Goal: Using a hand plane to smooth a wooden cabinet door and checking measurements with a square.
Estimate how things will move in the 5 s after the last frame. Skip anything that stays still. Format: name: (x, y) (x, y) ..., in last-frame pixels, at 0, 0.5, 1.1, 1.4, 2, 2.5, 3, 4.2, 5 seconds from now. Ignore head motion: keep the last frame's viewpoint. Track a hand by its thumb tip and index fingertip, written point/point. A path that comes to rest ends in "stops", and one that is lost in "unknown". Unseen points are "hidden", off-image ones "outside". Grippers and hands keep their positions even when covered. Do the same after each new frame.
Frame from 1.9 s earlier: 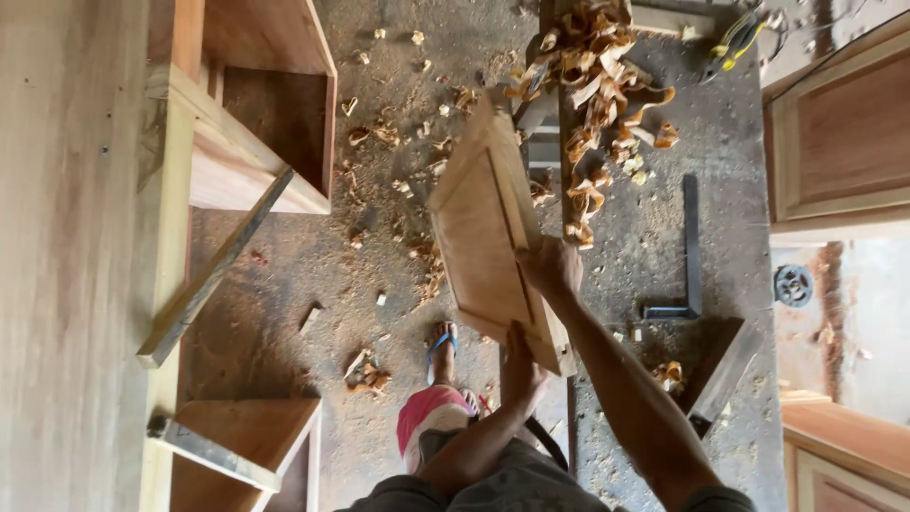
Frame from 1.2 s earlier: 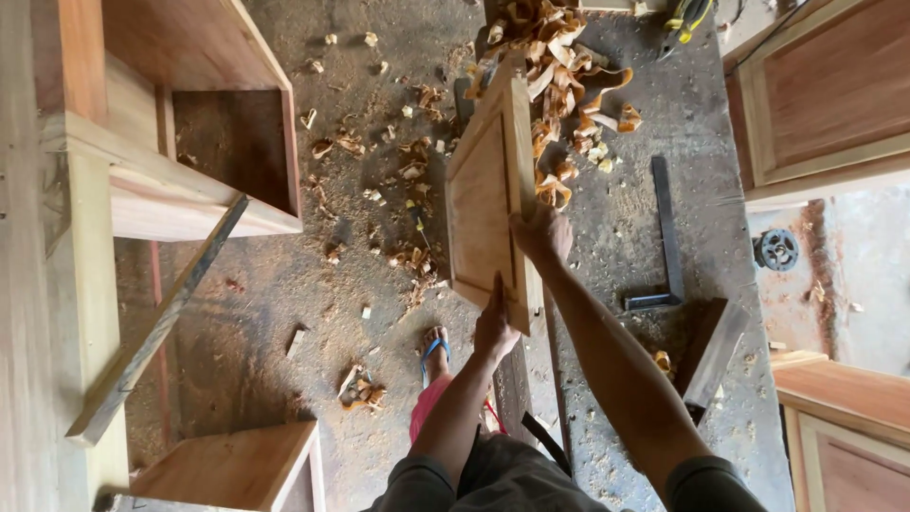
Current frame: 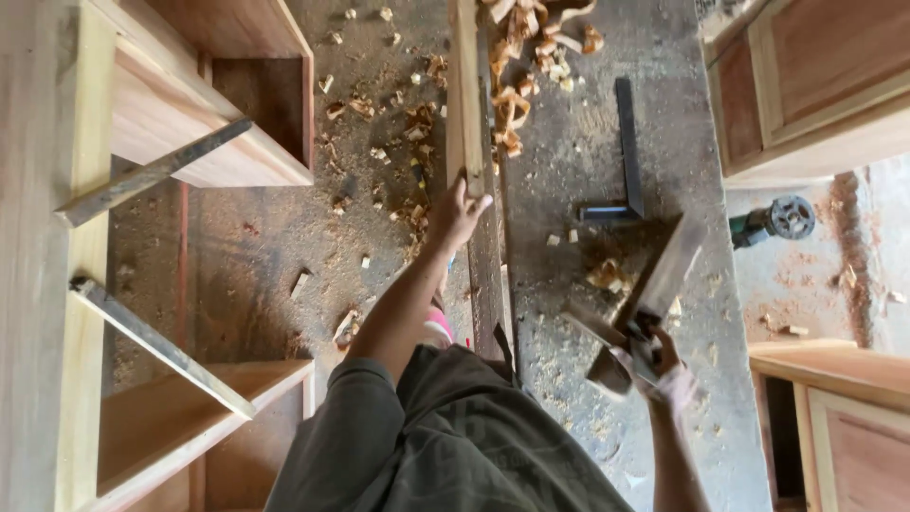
wooden panelled cabinet door: (466, 97) (472, 45) stops
dark wooden hand plane with crossbar handle: (647, 302) (514, 157) (496, 183) (490, 117) (488, 116) (491, 165) (485, 185) (486, 158) (490, 164)
left hand: (493, 195)/(468, 162) (449, 152)/(445, 129) (493, 246)/(489, 198) (499, 182)/(482, 126) (487, 160)/(478, 114) (484, 221)/(484, 173) (481, 235)/(484, 187) (497, 220)/(483, 167) (484, 238)/(488, 182)
right hand: (615, 351)/(648, 323) (511, 216)/(532, 174) (524, 245)/(518, 188) (514, 178)/(511, 104) (515, 175)/(509, 105) (519, 228)/(516, 161) (513, 237)/(512, 179) (511, 204)/(510, 149) (514, 231)/(512, 171)

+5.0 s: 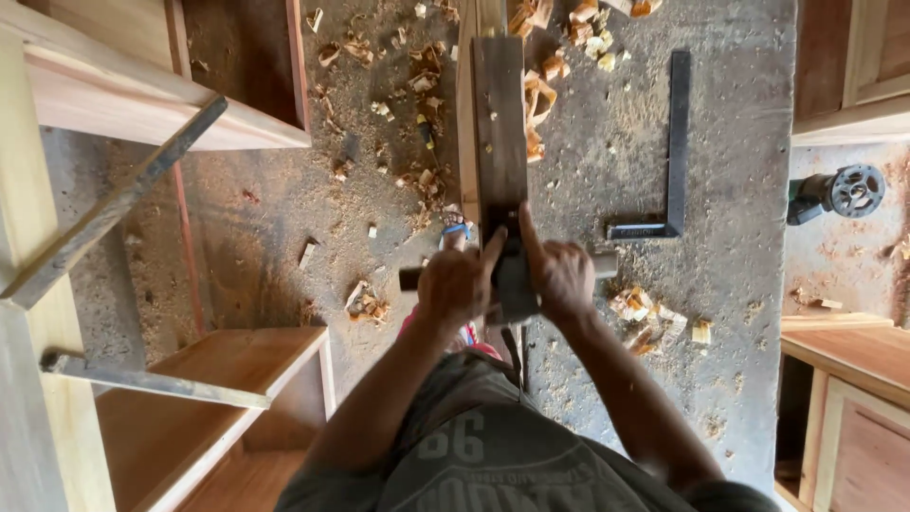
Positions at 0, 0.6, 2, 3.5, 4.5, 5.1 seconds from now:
wooden panelled cabinet door: (469, 107) (469, 107) (469, 107) (469, 107) (457, 147) (391, 145)
dark wooden hand plane with crossbar handle: (505, 185) (505, 64) (499, 24) outside (702, 414) (692, 391)
right hand: (531, 266)/(530, 208) (495, 97)/(516, 36) (491, 91)/outside (502, 68)/outside (642, 445)/(700, 434) (612, 410)/(687, 398)

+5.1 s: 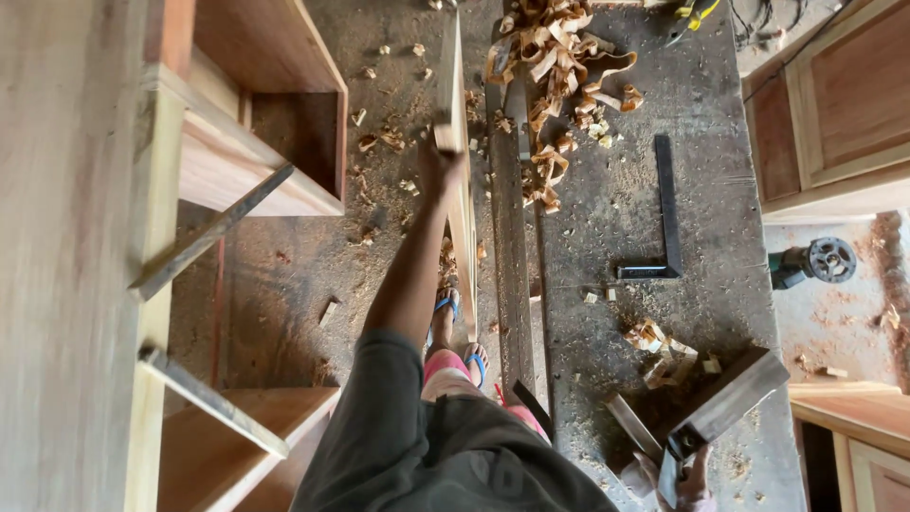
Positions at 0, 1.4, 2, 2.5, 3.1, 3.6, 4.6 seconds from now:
wooden panelled cabinet door: (458, 178) hidden (411, 166) (367, 331) (395, 433) outside outside
dark wooden hand plane with crossbar handle: (707, 424) hidden (696, 406) (696, 406) (696, 406) hidden hidden
left hand: (456, 187)/(444, 155) (468, 149)/(453, 122) (446, 220)/(431, 185) (438, 346)/(402, 312) (398, 443)/(419, 440) outside outside

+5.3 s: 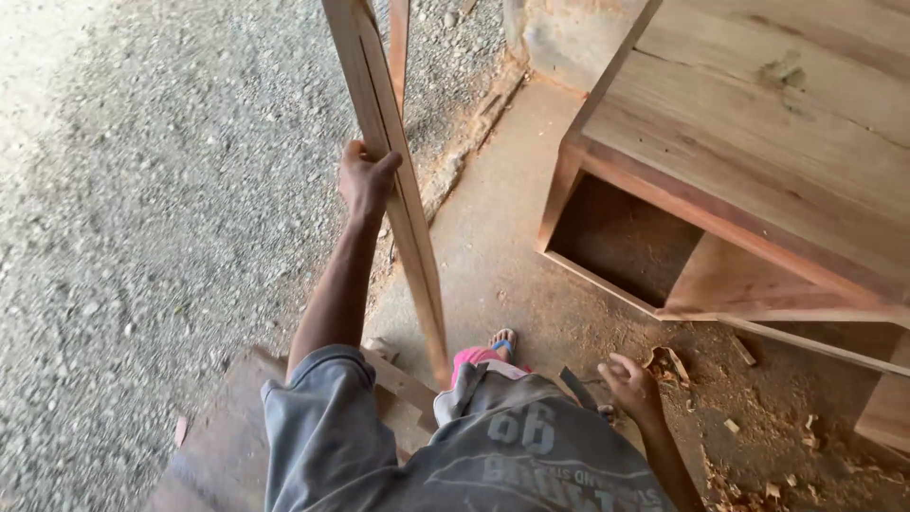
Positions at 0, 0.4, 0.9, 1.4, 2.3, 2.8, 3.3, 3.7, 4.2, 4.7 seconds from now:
wooden panelled cabinet door: (391, 171) (405, 182) (404, 175) (401, 141) (502, 299) (553, 305) (578, 303) (629, 321) (651, 306) (665, 285)
left hand: (394, 162)/(376, 156) (377, 189)/(375, 175) (355, 212)/(353, 198) (278, 230)/(283, 214) (375, 271)/(383, 258) (438, 267)/(450, 255) (463, 270)/(472, 257) (514, 278)/(524, 269) (545, 271)/(555, 257) (560, 249)/(570, 234)
right hand: (602, 367)/(614, 358) (584, 356)/(595, 347) (588, 371)/(602, 367) (588, 197)/(636, 170) (663, 328)/(680, 313) (715, 373)/(736, 369) (708, 407)/(720, 388) (757, 421)/(770, 409) (771, 408)/(780, 400) (786, 377)/(796, 371)

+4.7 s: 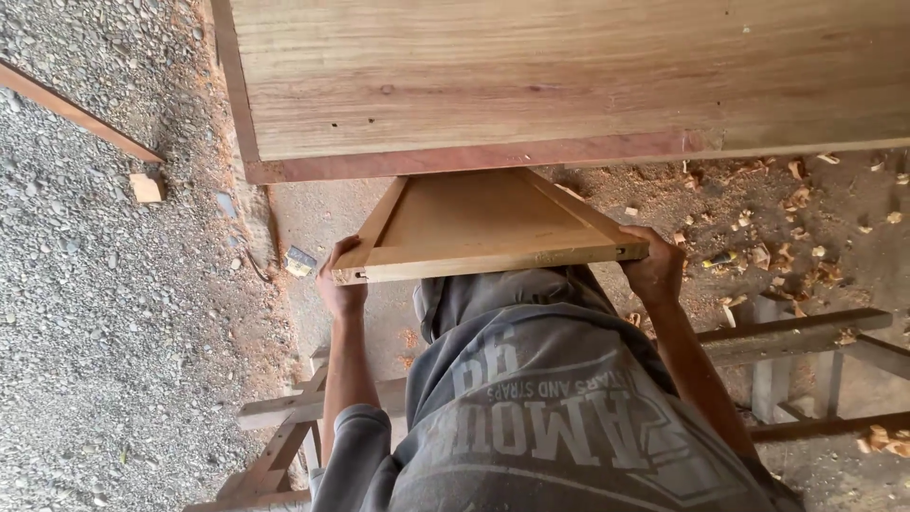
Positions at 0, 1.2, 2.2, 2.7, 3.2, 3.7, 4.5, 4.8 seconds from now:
wooden panelled cabinet door: (476, 225) (479, 192) (478, 169) (474, 175) (477, 172) (480, 170) (481, 172) (470, 176)
left hand: (358, 257)/(356, 237) (360, 213)/(334, 200) (361, 177)/(327, 182) (355, 173)/(333, 176) (353, 173)/(339, 183) (352, 170)/(339, 180) (358, 172)/(331, 170) (356, 173)/(333, 173)
right hand: (621, 240)/(626, 228) (607, 200)/(633, 192) (612, 157)/(632, 168) (599, 159)/(628, 163) (600, 157)/(627, 159) (596, 159)/(623, 154) (602, 158)/(620, 147) (608, 152)/(626, 157)

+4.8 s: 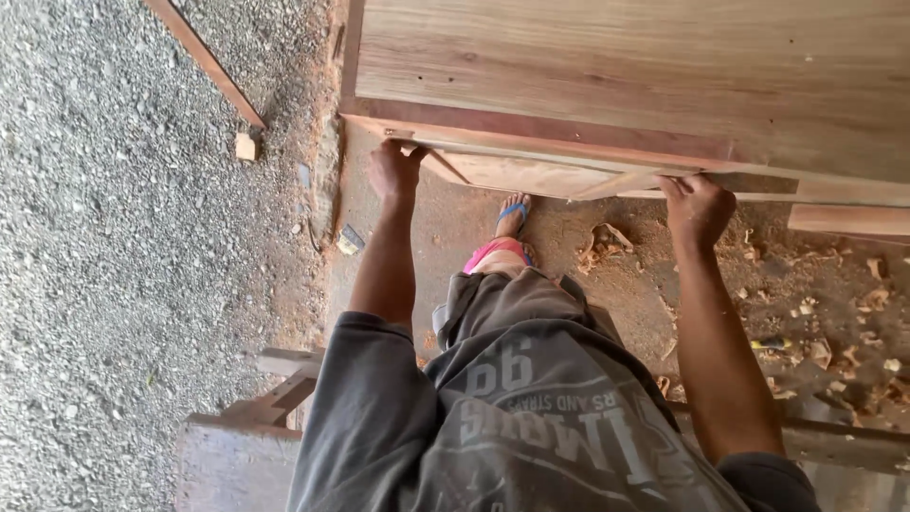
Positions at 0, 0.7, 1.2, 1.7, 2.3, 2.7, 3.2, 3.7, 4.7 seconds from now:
wooden panelled cabinet door: (526, 171) (528, 172) (511, 178) (511, 182) (550, 168) (556, 167) (559, 170) (559, 170) (549, 167)
left hand: (427, 148)/(408, 144) (425, 147)/(405, 143) (404, 143)/(384, 138) (407, 136)/(388, 137) (420, 155)/(378, 80) (410, 138)/(382, 74) (395, 137)/(382, 67) stops
right hand: (660, 174)/(677, 183) (666, 177)/(682, 182) (674, 173)/(679, 179) (674, 175)/(683, 176) (685, 191)/(777, 118) (684, 184)/(775, 119) (685, 184)/(772, 124) (683, 185)/(770, 128) (694, 188)/(772, 128)

